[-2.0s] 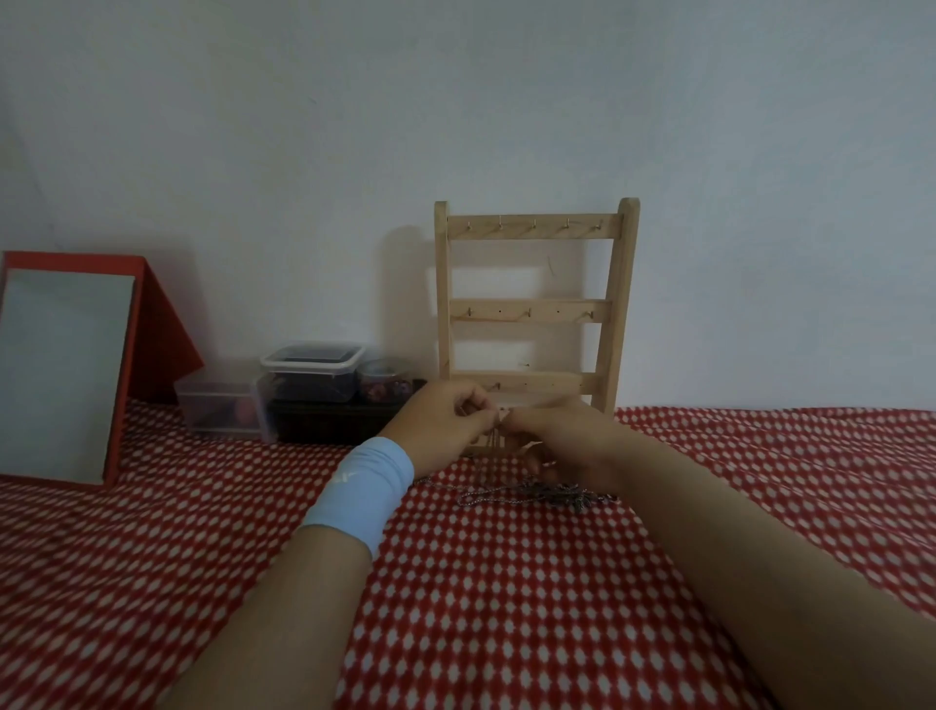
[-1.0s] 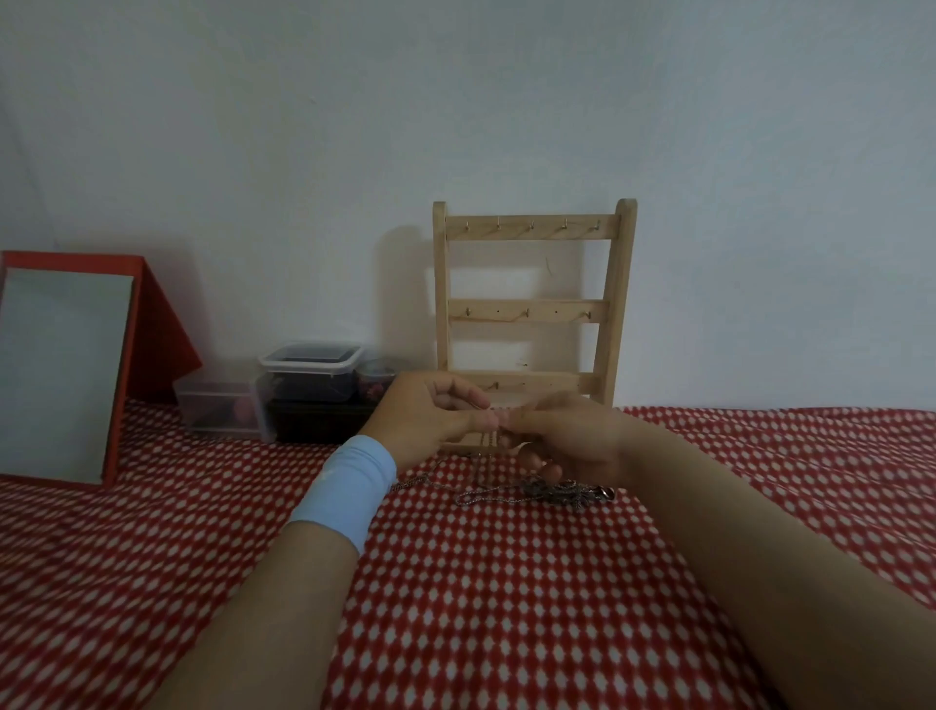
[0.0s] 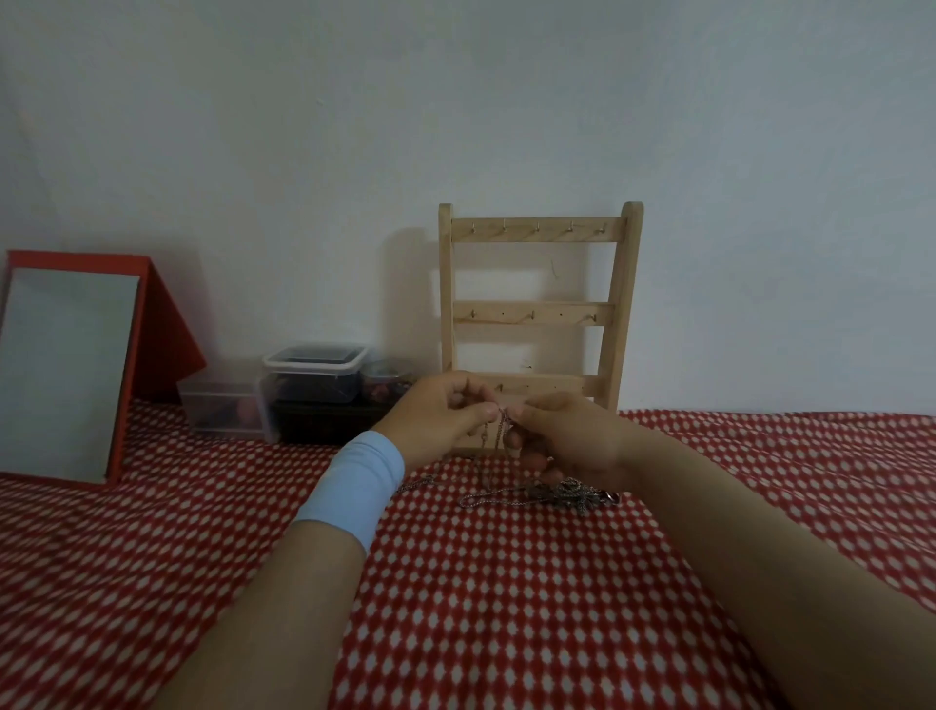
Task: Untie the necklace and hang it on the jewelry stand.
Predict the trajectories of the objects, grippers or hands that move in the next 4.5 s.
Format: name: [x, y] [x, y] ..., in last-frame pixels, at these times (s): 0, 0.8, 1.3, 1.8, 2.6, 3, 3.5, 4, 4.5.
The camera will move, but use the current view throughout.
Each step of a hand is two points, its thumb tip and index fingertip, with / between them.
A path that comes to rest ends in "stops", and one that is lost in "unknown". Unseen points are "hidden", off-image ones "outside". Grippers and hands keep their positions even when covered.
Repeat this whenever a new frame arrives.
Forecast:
thin rose-gold chain necklace: [494, 436] [505, 442] [506, 437] [503, 436] [493, 454] [513, 461] [493, 438] [490, 426] [509, 428]
left hand: [496, 410]/[501, 405] [500, 409]/[504, 410] [490, 417]/[509, 418] [496, 410]/[504, 418] [460, 441]/[484, 456] [513, 479]/[510, 474] [478, 415]/[483, 423] [483, 378]/[494, 396] [501, 361]/[507, 375]
right hand: [507, 407]/[494, 432] [511, 404]/[502, 428] [513, 406]/[502, 425] [511, 418]/[513, 447] [513, 433]/[521, 463] [516, 438]/[529, 470] [509, 437]/[516, 466] [504, 431]/[499, 415] [505, 384]/[509, 406]

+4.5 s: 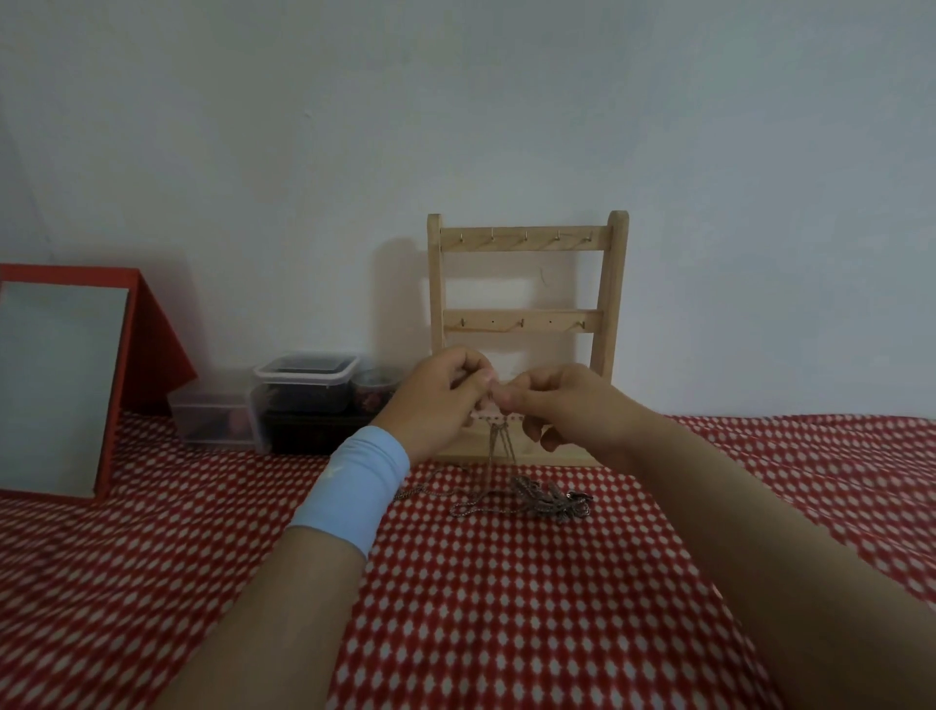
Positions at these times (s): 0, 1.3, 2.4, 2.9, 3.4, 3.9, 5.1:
thin rose-gold chain necklace: [499, 436] [421, 495] [464, 428] [442, 440] [468, 446] [451, 447] [454, 456]
left hand: [490, 370]/[496, 383] [461, 464]/[478, 463] [451, 414]/[469, 429] [449, 422]/[454, 443] [481, 420]/[495, 422] [479, 415]/[484, 435] [480, 415]/[494, 427]
right hand: [494, 393]/[499, 414] [517, 517]/[509, 520] [486, 420]/[478, 441] [478, 436]/[470, 430] [490, 407]/[483, 412] [494, 403]/[495, 418] [484, 415]/[485, 439]

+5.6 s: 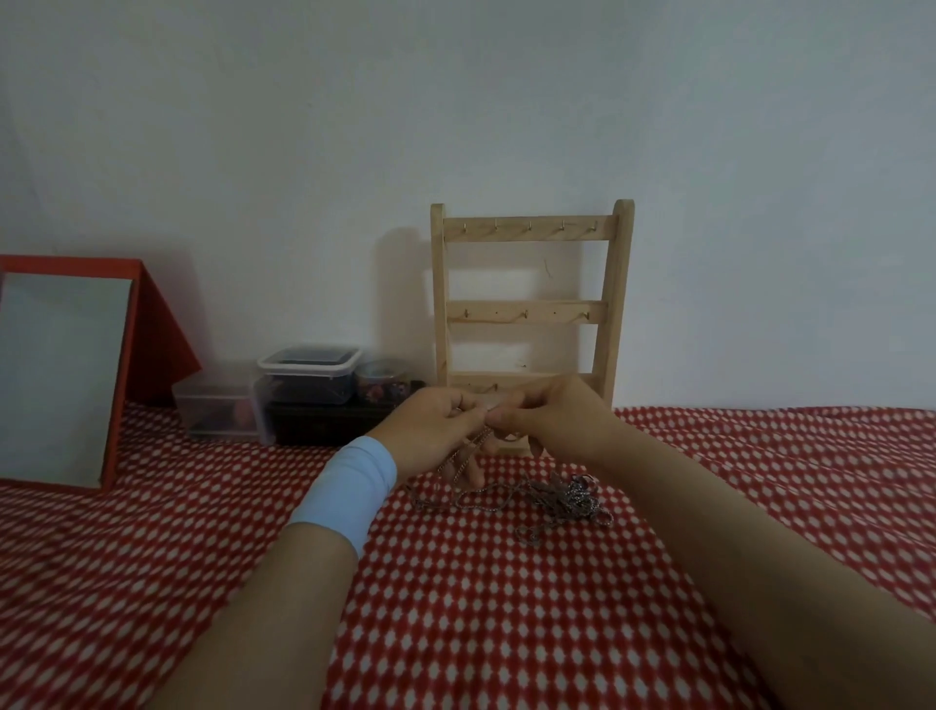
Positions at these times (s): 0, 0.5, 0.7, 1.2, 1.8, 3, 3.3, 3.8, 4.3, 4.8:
thin rose-gold chain necklace: [469, 451] [479, 436] [476, 435] [466, 440] [482, 444] [488, 422] [513, 407] [502, 414] [513, 439] [477, 401]
left hand: [489, 409]/[496, 425] [467, 417]/[477, 432] [463, 412]/[475, 420] [473, 414]/[479, 425] [486, 427]/[489, 431] [448, 409]/[456, 415] [454, 439]/[459, 435] [421, 393]/[414, 402] [458, 431]/[466, 438] [475, 349]/[500, 353]
right hand: [492, 409]/[493, 419] [493, 394]/[507, 445] [491, 398]/[486, 437] [480, 429]/[479, 428] [489, 418]/[489, 445] [500, 399]/[491, 420] [527, 370]/[525, 382] [520, 378]/[547, 405] [536, 359]/[512, 365] [495, 366]/[462, 387]

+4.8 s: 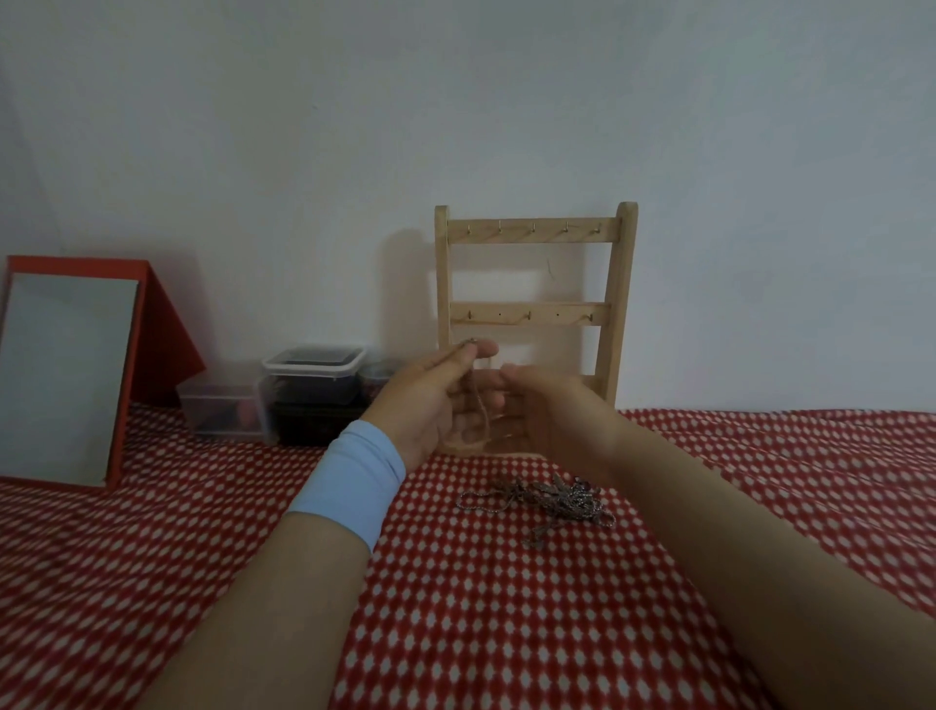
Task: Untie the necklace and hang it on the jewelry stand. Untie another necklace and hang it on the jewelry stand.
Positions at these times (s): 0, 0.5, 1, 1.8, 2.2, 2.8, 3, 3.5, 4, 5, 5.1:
thin rose-gold chain necklace: [480, 403] [510, 442] [479, 394] [483, 400] [467, 385] [497, 306] [496, 320] stops
left hand: [478, 350]/[503, 355] [496, 394]/[493, 430] [449, 380]/[449, 412] [469, 387]/[462, 418] [435, 370]/[446, 399] [459, 297]/[445, 341] [458, 317]/[448, 361] [466, 376]/[472, 409] [497, 512]/[489, 503] [507, 417]/[508, 425] [498, 406]/[501, 415]
right hand: [498, 367]/[465, 389] [491, 428]/[460, 367] [512, 400]/[515, 421] [508, 396]/[509, 426] [495, 376]/[502, 413] [536, 291]/[552, 332] [543, 317]/[538, 348] [544, 360]/[535, 405] [500, 499]/[507, 480] [505, 395]/[502, 406] [506, 388]/[498, 389]

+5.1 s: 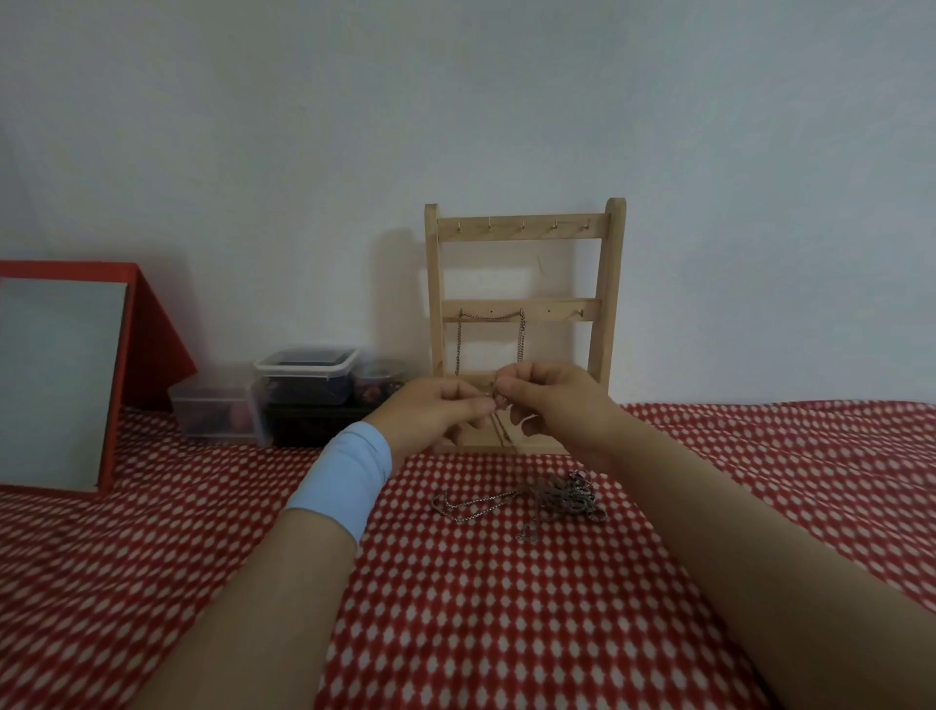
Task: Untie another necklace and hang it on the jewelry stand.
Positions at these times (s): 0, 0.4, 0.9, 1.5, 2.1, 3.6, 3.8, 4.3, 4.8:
tangled bunch of silver necklaces: [562, 496] [551, 484] [533, 498] [523, 494] [509, 462] [515, 446] [524, 475] [524, 480] [524, 485]
thin silver chain necklace: [497, 420] [467, 386] [403, 438] hidden hidden [468, 444] [469, 497] [449, 483] [442, 425]
left hand: [491, 403]/[494, 411] [455, 353]/[474, 361] [387, 406]/[394, 407] [486, 468]/[492, 462] [485, 455]/[489, 470] [456, 467]/[455, 477] [458, 473]/[461, 477] [442, 460]/[435, 468] [418, 415]/[419, 437]
right hand: [498, 384]/[491, 386] [494, 420]/[487, 428] [484, 467]/[468, 471] [504, 479]/[482, 455] [500, 418]/[497, 424] [513, 387]/[494, 383] [505, 428]/[492, 441] [458, 490]/[453, 486] [494, 395]/[472, 429]

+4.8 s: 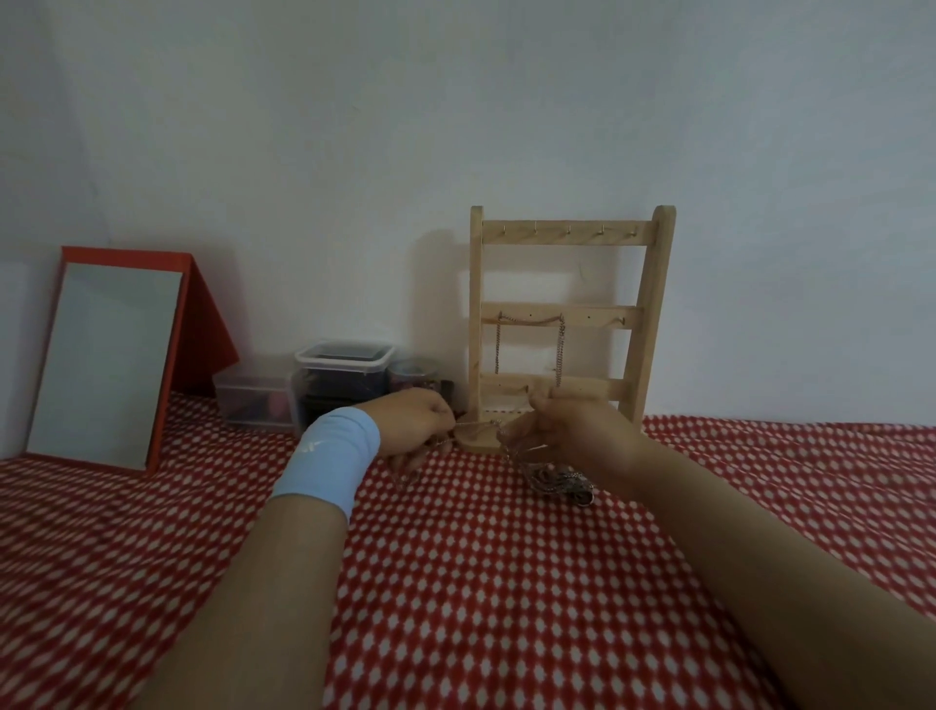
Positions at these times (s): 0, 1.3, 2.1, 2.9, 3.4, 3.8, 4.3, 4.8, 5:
tangled bunch of silver necklaces: [562, 483] [562, 483] [562, 483] [573, 487] [561, 489] [532, 500] [533, 502] [546, 498] [538, 489]
thin silver chain necklace: [478, 426] [480, 497] [448, 466] [417, 492] stops
left hand: [454, 414]/[454, 436] [460, 480]/[466, 467] [488, 432]/[495, 444] [454, 453]/[449, 442] [488, 455]/[479, 469] [472, 449]/[465, 452] [502, 432]/[501, 459] [558, 487]/[551, 469] [563, 462]/[549, 454]
right hand: [531, 399]/[507, 431] [520, 483]/[528, 491] [518, 418]/[515, 420] [581, 474]/[540, 458] [581, 501]/[539, 460] [547, 489]/[544, 484] [542, 432]/[538, 434] [556, 458]/[563, 474] [556, 436]/[544, 443]

